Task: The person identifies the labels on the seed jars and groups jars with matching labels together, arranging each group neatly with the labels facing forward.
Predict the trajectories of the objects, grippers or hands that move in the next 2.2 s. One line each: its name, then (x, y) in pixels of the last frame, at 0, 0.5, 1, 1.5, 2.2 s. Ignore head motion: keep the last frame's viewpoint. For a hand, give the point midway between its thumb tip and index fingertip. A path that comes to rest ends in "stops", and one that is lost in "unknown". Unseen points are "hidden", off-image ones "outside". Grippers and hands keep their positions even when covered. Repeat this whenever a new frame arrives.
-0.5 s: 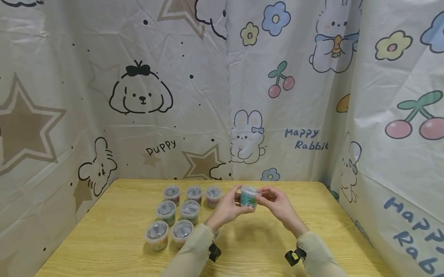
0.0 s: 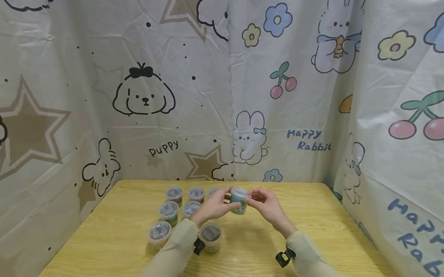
seed jar with green label: (239, 201) (229, 200) (219, 203) (215, 208) (214, 211)
left hand: (239, 193) (227, 189) (219, 198) (211, 207) (210, 211)
right hand: (245, 196) (235, 196) (224, 204) (219, 210) (217, 214)

